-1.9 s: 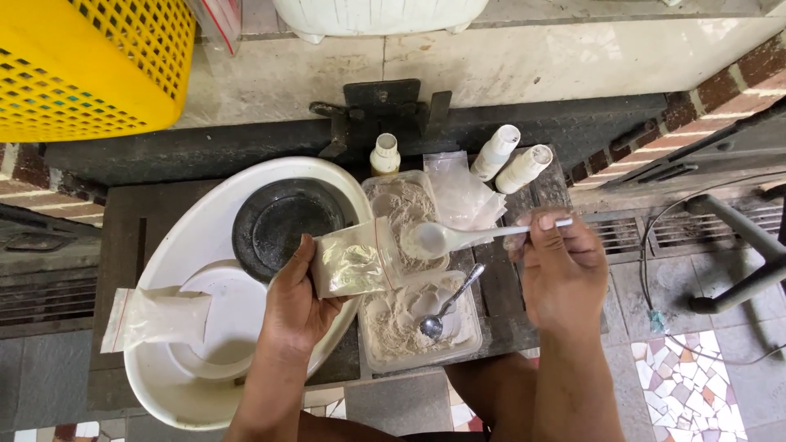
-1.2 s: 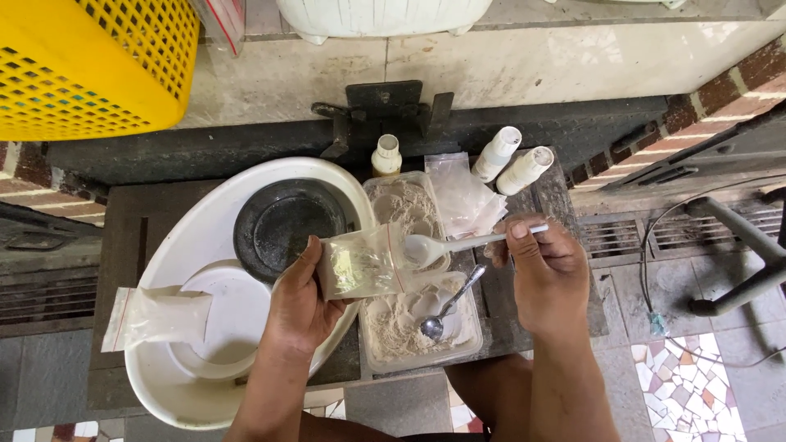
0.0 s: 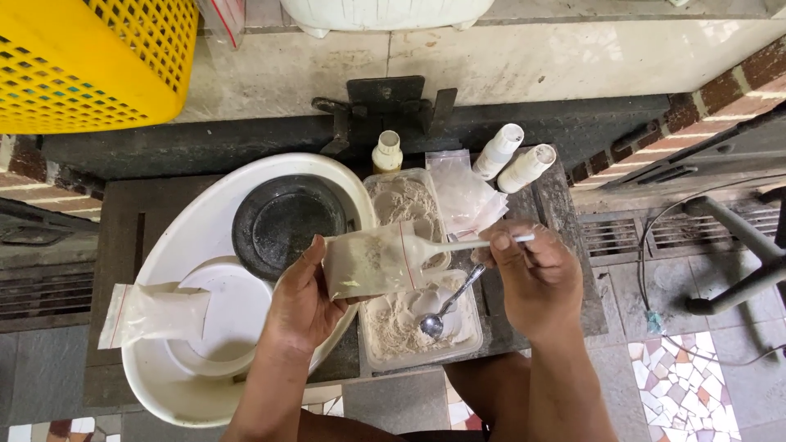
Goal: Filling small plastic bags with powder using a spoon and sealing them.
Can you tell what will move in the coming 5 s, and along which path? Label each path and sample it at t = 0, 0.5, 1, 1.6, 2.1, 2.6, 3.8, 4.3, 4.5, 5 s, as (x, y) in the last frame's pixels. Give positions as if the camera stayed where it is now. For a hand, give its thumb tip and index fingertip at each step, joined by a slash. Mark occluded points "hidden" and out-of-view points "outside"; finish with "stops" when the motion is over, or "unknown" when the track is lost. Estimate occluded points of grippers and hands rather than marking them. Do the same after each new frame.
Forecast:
small clear zip bag with red seal line: (372, 262) (374, 260) (372, 260) (343, 249) (331, 247) (331, 255) (358, 267) (368, 270) stops
white plastic spoon: (457, 246) (458, 247) (459, 245) (475, 220) (432, 235) (440, 230) (469, 242) (456, 247) (452, 250) (455, 256)
left hand: (315, 241)/(353, 247) (317, 236)/(363, 239) (316, 238)/(361, 236) (282, 232)/(328, 226) (269, 243)/(310, 234) (265, 236)/(307, 229) (302, 246)/(341, 249) (308, 249)/(349, 253) (315, 245)/(359, 250) (312, 249)/(349, 246)
right hand: (497, 229)/(480, 237) (496, 237)/(481, 241) (505, 236)/(487, 245) (532, 210)/(514, 225) (464, 230)/(453, 235) (466, 224)/(456, 229) (532, 228)/(519, 239) (508, 230)/(489, 240) (493, 239)/(482, 247) (492, 259)/(494, 249)

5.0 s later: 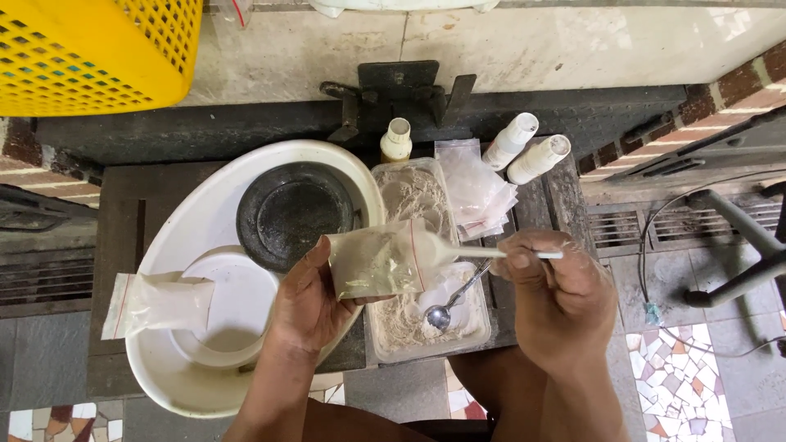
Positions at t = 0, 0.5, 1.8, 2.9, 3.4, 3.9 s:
small clear zip bag with red seal line: (379, 260) (356, 252) (357, 255) (375, 261) stops
white plastic spoon: (473, 252) (477, 225) (492, 236) (484, 247) stops
left hand: (323, 241)/(358, 237) (294, 234)/(340, 228) (295, 235)/(342, 227) (313, 240)/(362, 235) (316, 238)/(367, 238) (320, 243)/(360, 244)
right hand: (512, 255)/(514, 245) (515, 215)/(501, 221) (566, 216)/(554, 229) (530, 231)/(511, 238) (524, 234)/(507, 238) (523, 235)/(505, 239)

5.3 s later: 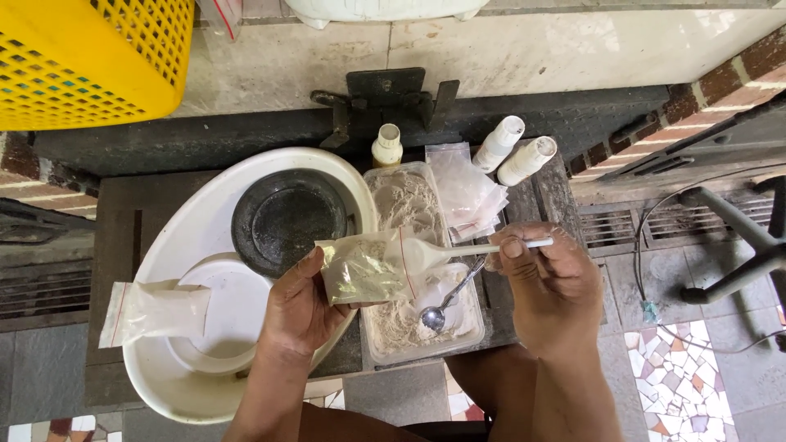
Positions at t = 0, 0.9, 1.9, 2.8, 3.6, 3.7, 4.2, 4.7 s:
small clear zip bag with red seal line: (368, 268) (369, 267) (369, 266) (329, 246) (341, 250) (340, 249) (343, 253) (350, 259)
white plastic spoon: (468, 250) (468, 248) (471, 246) (476, 219) (445, 225) (443, 225) (473, 219) (474, 235)
left hand: (316, 253)/(352, 253) (314, 253)/(354, 252) (313, 255)/(350, 251) (269, 234)/(312, 223) (280, 238)/(316, 226) (280, 235)/(317, 221) (289, 233)/(320, 228) (295, 237)/(330, 235)
right hand: (505, 233)/(491, 244) (510, 232)/(495, 238) (515, 238)/(501, 243) (512, 213)/(505, 220) (477, 217)/(466, 218) (475, 222)/(461, 220) (521, 209)/(504, 214) (532, 219)/(524, 233)

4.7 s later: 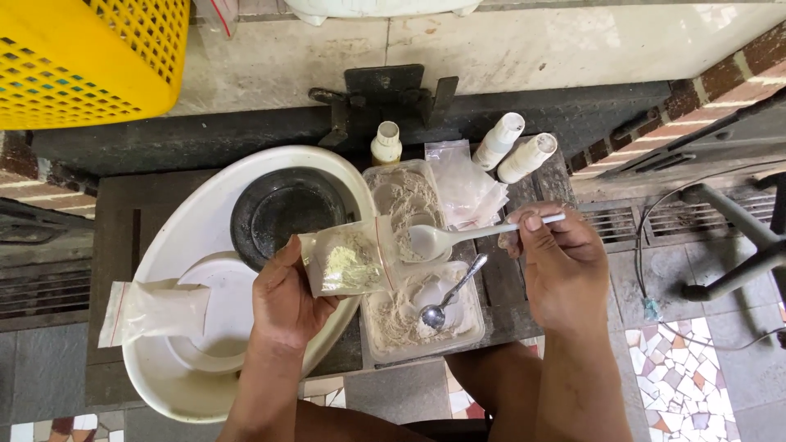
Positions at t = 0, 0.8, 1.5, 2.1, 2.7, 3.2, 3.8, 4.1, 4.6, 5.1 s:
small clear zip bag with red seal line: (350, 258) (377, 256) (350, 244) (339, 241) (342, 244) (353, 252) (357, 256) (356, 249) (340, 246) (345, 247)
white plastic spoon: (474, 233) (435, 246) (484, 226) (444, 222) (464, 217) (474, 227) (440, 253) (464, 240) (450, 206) (469, 202)
left hand: (294, 236)/(330, 234) (329, 241)/(358, 231) (290, 227)/(350, 213) (272, 224)/(325, 220) (276, 221)/(329, 220) (291, 224)/(343, 229) (295, 231)/(346, 219) (291, 230)/(343, 217) (266, 223)/(329, 223) (273, 225)/(329, 227)
right hand: (532, 217)/(525, 231) (458, 253)/(447, 254) (551, 227)/(538, 230) (480, 215)/(467, 211) (509, 208)/(488, 210) (539, 211)/(517, 221) (477, 261)/(468, 260) (518, 247)/(512, 246) (478, 208)/(469, 205) (510, 206)/(492, 202)

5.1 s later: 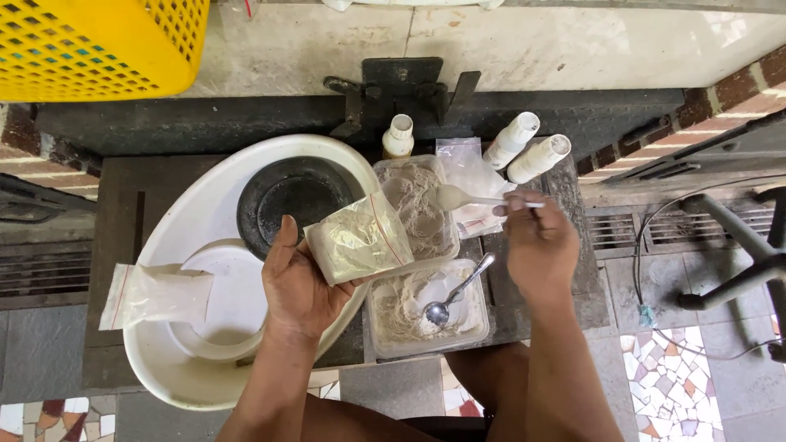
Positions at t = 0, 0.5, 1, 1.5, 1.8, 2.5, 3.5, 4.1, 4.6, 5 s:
small clear zip bag with red seal line: (359, 239) (364, 242) (367, 243) (372, 245) (360, 238) (354, 237) (366, 246) (371, 245) stops
white plastic spoon: (484, 200) (489, 226) (479, 230) (474, 246) (504, 208) (480, 202) (480, 234) (472, 236) (475, 238) (476, 242)
left hand: (287, 213)/(343, 218) (296, 214)/(354, 222) (295, 215)/(356, 223) (303, 223)/(362, 216) (286, 215)/(349, 220) (280, 212)/(343, 216) (295, 217)/(357, 224) (297, 214)/(357, 220) (300, 214)/(363, 221) (299, 221)/(366, 217)
right hand: (525, 206)/(508, 201) (564, 218)/(549, 226) (537, 227)/(514, 232) (507, 259)/(503, 251) (552, 213)/(530, 213) (524, 206)/(507, 208) (543, 224)/(517, 231) (517, 239)/(503, 240) (513, 242)/(500, 245) (517, 252)/(515, 249)

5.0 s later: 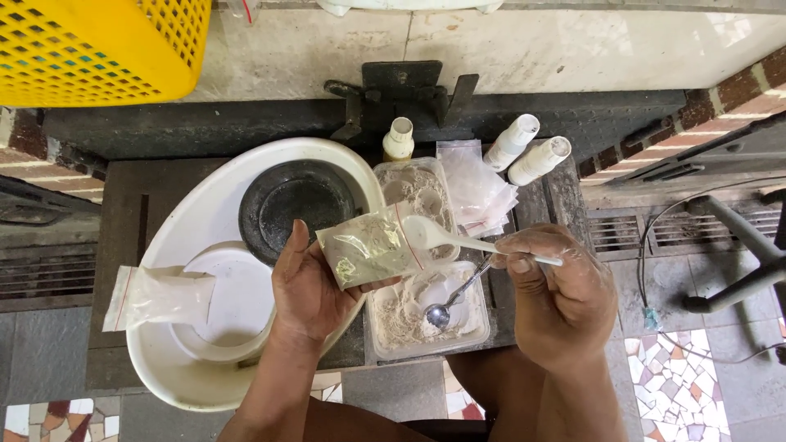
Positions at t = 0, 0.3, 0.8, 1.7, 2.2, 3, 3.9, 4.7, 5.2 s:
small clear zip bag with red seal line: (372, 247) (371, 247) (375, 250) (377, 249) (379, 249) (357, 236) (376, 247) (414, 256) (416, 260)
white plastic spoon: (472, 243) (475, 241) (479, 243) (475, 248) (466, 257) (476, 217) (461, 234) hidden hidden
left hand: (298, 223)/(365, 218) (298, 222)/(364, 218) (301, 224)/(369, 221) (307, 225)/(372, 220) (308, 226)/(370, 215) (282, 214)/(343, 217) (346, 234)/(360, 232) (349, 245)/(389, 229) (379, 271)/(402, 232)
right hand: (513, 252)/(511, 250) (520, 253)/(516, 244) (525, 254)/(531, 235) (517, 255)/(506, 256) (495, 278)/(492, 274) (511, 222)/(499, 218) (490, 234)/(482, 223) (449, 271)/(446, 267) (460, 268)/(460, 281)

